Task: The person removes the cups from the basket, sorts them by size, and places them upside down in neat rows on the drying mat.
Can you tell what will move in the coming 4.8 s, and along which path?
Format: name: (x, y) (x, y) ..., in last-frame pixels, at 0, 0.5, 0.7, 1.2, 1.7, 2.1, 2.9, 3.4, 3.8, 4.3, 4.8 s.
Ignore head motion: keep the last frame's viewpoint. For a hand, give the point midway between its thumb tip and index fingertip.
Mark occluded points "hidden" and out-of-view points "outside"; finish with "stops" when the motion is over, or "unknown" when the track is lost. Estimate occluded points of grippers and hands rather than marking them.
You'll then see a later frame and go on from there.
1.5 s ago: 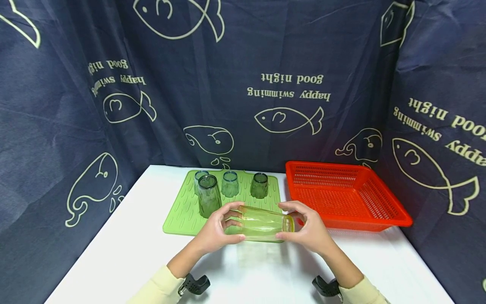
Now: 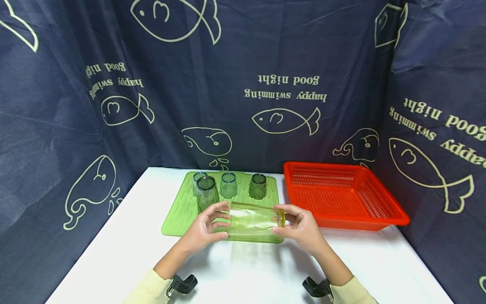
tall yellow glass: (256, 220) (257, 209) (257, 207) (259, 202) (258, 196) (256, 194) (251, 196) stops
left hand: (228, 219) (212, 221) (199, 219) (182, 213) (178, 216) stops
right hand: (275, 220) (276, 210) (277, 208) (275, 201) (273, 194) (268, 191) (257, 185) (253, 185) (250, 185) stops

